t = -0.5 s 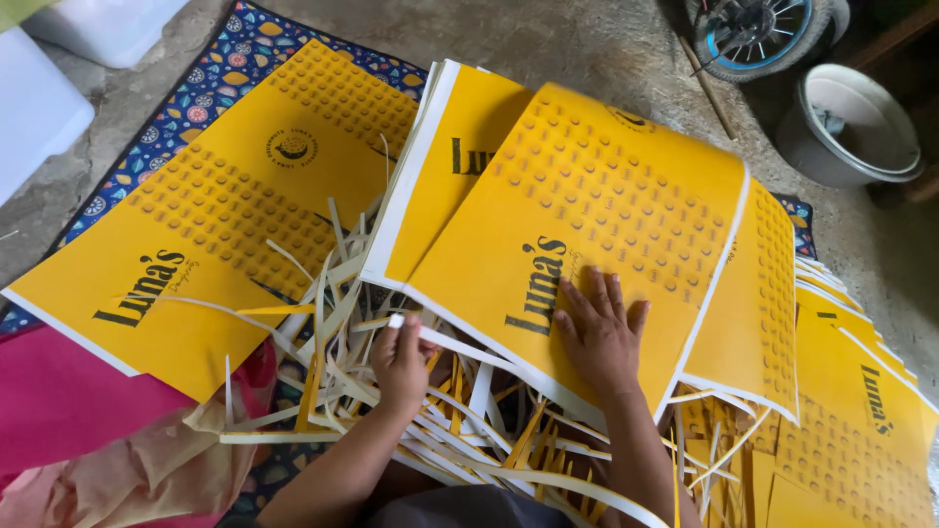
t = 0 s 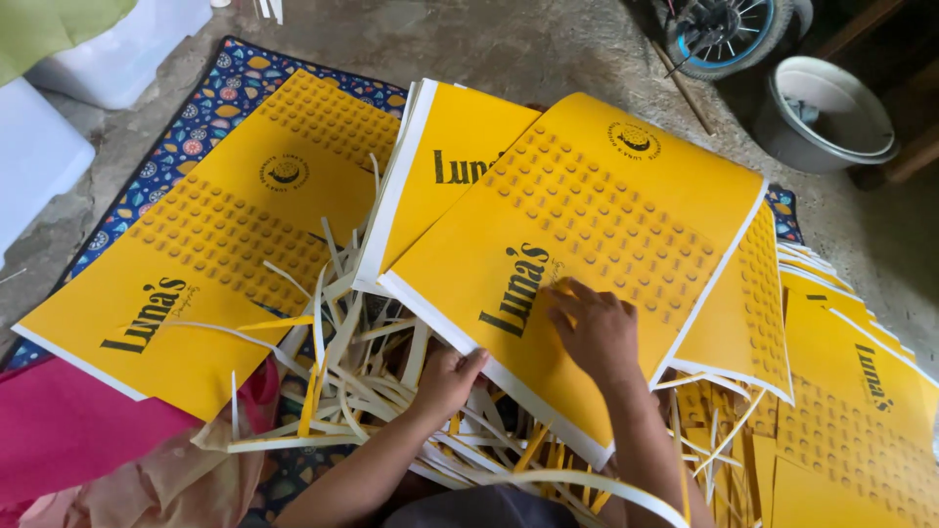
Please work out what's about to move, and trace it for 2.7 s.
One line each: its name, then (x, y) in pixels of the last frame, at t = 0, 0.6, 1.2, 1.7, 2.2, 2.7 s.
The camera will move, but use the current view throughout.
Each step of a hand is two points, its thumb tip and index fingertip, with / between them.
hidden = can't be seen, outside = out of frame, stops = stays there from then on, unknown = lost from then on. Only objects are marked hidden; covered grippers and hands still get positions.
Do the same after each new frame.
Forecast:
yellow Luna's printed cardboard sheet: (580, 264) (594, 253) (603, 254) (614, 262) (622, 262) (625, 267)
white paper edge strip: (477, 356) (441, 344) (412, 332) (449, 294) (419, 290) hidden
left hand: (478, 356)/(474, 372) (459, 352)/(461, 364) (468, 368)/(464, 393) (479, 383)/(473, 392) (453, 370)/(460, 382) (491, 350)/(477, 309)
right hand: (549, 313)/(549, 291) (564, 286)/(576, 259) (566, 291)/(577, 268) (569, 296)/(585, 271) (565, 292)/(587, 266) (562, 389)/(543, 401)

